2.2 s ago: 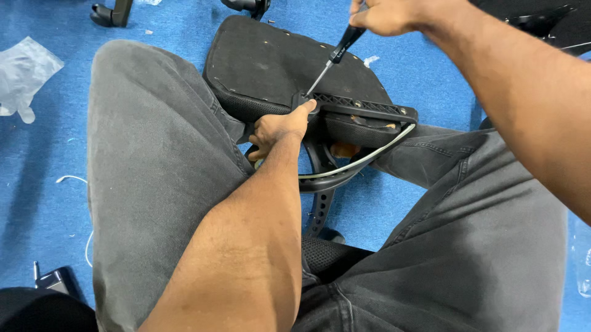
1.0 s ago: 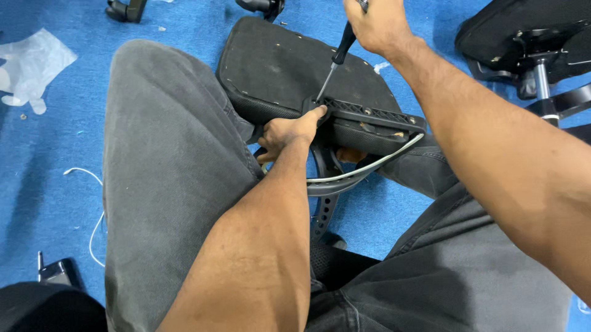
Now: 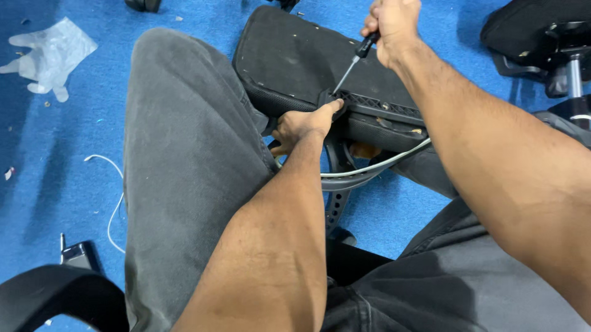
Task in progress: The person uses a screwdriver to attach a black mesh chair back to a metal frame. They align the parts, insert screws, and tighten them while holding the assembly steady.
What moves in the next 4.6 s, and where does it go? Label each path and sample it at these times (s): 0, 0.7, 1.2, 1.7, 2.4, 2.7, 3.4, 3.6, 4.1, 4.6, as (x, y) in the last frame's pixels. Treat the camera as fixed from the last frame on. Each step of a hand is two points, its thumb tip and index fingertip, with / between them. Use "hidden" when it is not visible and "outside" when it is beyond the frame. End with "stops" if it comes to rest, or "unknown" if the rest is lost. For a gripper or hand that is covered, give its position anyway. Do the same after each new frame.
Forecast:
black-handled screwdriver: (362, 51) (362, 55) (369, 61) (363, 56) (353, 47) (354, 48) (350, 43) (356, 47) (359, 51) (363, 56)
right hand: outside/(382, 5) (378, 3)/(395, 8) (384, 21)/(415, 30) unknown

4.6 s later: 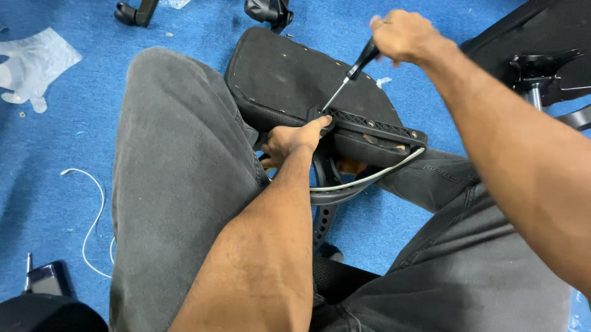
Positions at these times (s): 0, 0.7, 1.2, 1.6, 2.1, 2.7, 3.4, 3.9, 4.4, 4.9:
black-handled screwdriver: (355, 71) (340, 56) (378, 64) (413, 139) (389, 172) (414, 155) (412, 154) (405, 153) (438, 139) (433, 133)
black mesh chair cushion with loop armrest: (318, 105) (315, 100) (319, 98) (318, 110) (320, 104) (318, 98) (318, 90) (310, 89) (332, 89) (385, 73)
left hand: (328, 118)/(279, 143) (329, 113)/(282, 137) (330, 112)/(283, 136) (305, 109)/(261, 138) (328, 128)/(316, 94) (361, 129)/(340, 143) (341, 113)/(312, 123) (350, 96)/(328, 120) (361, 70)/(333, 97) (359, 27)/(363, 63)
right hand: (371, 24)/(378, 47) (352, 28)/(349, 25) (385, 33)/(393, 52) (424, 114)/(422, 118) (401, 148)/(397, 150) (430, 128)/(423, 132) (414, 116)/(413, 130) (401, 119)/(403, 127) (449, 87)/(446, 103) (434, 62)/(453, 62)

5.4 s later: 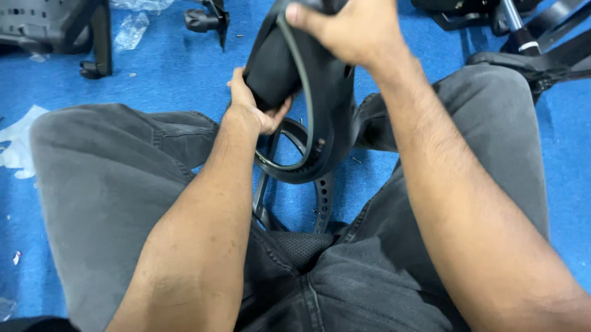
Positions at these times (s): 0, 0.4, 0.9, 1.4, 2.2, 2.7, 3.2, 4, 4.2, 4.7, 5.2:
black-handled screwdriver: (344, 83) (319, 79) (295, 18) (340, 85) (369, 179) (374, 147) (323, 168) (317, 110) (325, 85) (331, 76) (357, 78)
black mesh chair cushion with loop armrest: (295, 65) (308, 83) (262, 68) (264, 49) hidden hidden (204, 92) (286, 71) (328, 69) (324, 77) (322, 83)
left hand: (241, 60)/(279, 84) (237, 84)/(267, 88) outside/(251, 14) (233, 20)/(179, 16) unknown

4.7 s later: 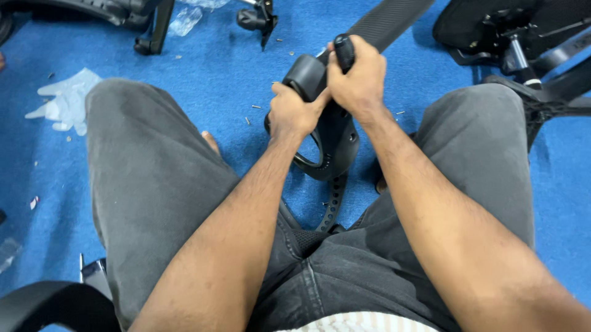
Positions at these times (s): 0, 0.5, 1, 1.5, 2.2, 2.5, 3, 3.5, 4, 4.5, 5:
black-handled screwdriver: (347, 63) (367, 69) (365, 63) (355, 53) (324, 82) (328, 75) (323, 75) (337, 75) (350, 105) (382, 119) (356, 122)
black mesh chair cushion with loop armrest: (342, 65) (339, 70) (344, 69) (353, 33) (337, 40) (332, 43) (335, 60) (338, 70) (339, 78) (346, 96) (318, 90)
left hand: (336, 91)/(284, 95) (344, 86)/(282, 109) (325, 231)/(319, 225) (324, 267)/(320, 262) (320, 230)/(325, 227) (319, 200)/(315, 194) (342, 209)/(333, 210) (290, 115)/(290, 128) (275, 84)/(308, 104) (308, 93)/(316, 112) (290, 49)/(284, 64)
right hand: (331, 54)/(330, 47) (348, 41)/(348, 37) (346, 43)/(347, 39) (337, 43)/(338, 40) (311, 76)/(309, 67) (311, 68)/(310, 62) (307, 65)/(304, 60) (316, 71)/(314, 67) (328, 79)/(327, 74) (385, 71)/(386, 67) (376, 79)/(374, 72)

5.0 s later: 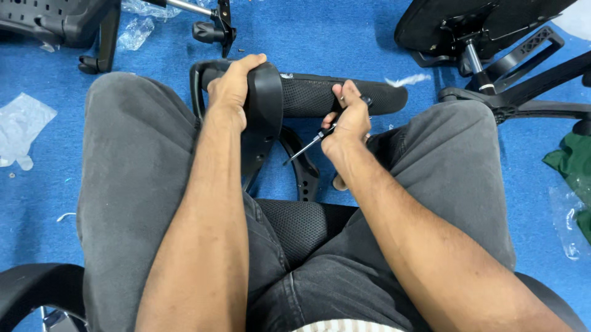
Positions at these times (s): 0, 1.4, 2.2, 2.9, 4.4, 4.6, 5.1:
black-handled screwdriver: (331, 128) (337, 137) (336, 141) (342, 141) (332, 135) (331, 136) (333, 130)
black mesh chair cushion with loop armrest: (291, 97) (312, 84) (322, 80) (317, 80) (299, 86) (304, 86) (305, 85)
small silver screw: hidden hidden hidden (314, 100) (299, 103) stops
left hand: (259, 57)/(255, 72) (309, 105)/(289, 49) (304, 133)/(288, 46) (304, 134)/(292, 44) (265, 59)/(225, 47) (279, 83)/(251, 71) (275, 103)/(243, 126)
right hand: (348, 85)/(346, 78) (343, 85)/(343, 88) (319, 97)/(322, 107) (324, 95)/(329, 106) (308, 100)/(309, 105) stops

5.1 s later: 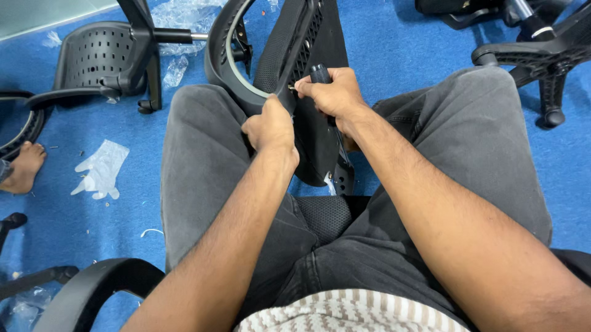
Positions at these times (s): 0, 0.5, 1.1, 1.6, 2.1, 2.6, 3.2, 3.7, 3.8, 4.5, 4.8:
black-handled screwdriver: (328, 106) (324, 111) (352, 123) (362, 116) (359, 107) (351, 111) (359, 122) (356, 129) (355, 130) (350, 126) (351, 124)
small silver screw: (292, 88) (287, 89) (309, 94) (320, 99) (317, 92) (313, 91) hidden hidden hidden hidden hidden
left hand: (272, 96)/(255, 124) (257, 79)/(259, 102) (288, 91)/(283, 105) (303, 101)/(277, 122) (298, 85)/(271, 114) (292, 83)/(271, 116) (297, 90)/(275, 118) (298, 93)/(271, 122) (298, 94)/(269, 124) (297, 93)/(274, 122) (295, 91)/(280, 121)
right hand: (296, 85)/(299, 87) (291, 92)/(295, 93) (316, 95)/(315, 96) (321, 102)/(326, 96) (322, 96)/(326, 87) (315, 95)/(321, 85) (323, 99)/(328, 95) (320, 93)/(327, 106) (321, 93)/(328, 105) (322, 95)/(327, 108) (323, 98)/(323, 102)

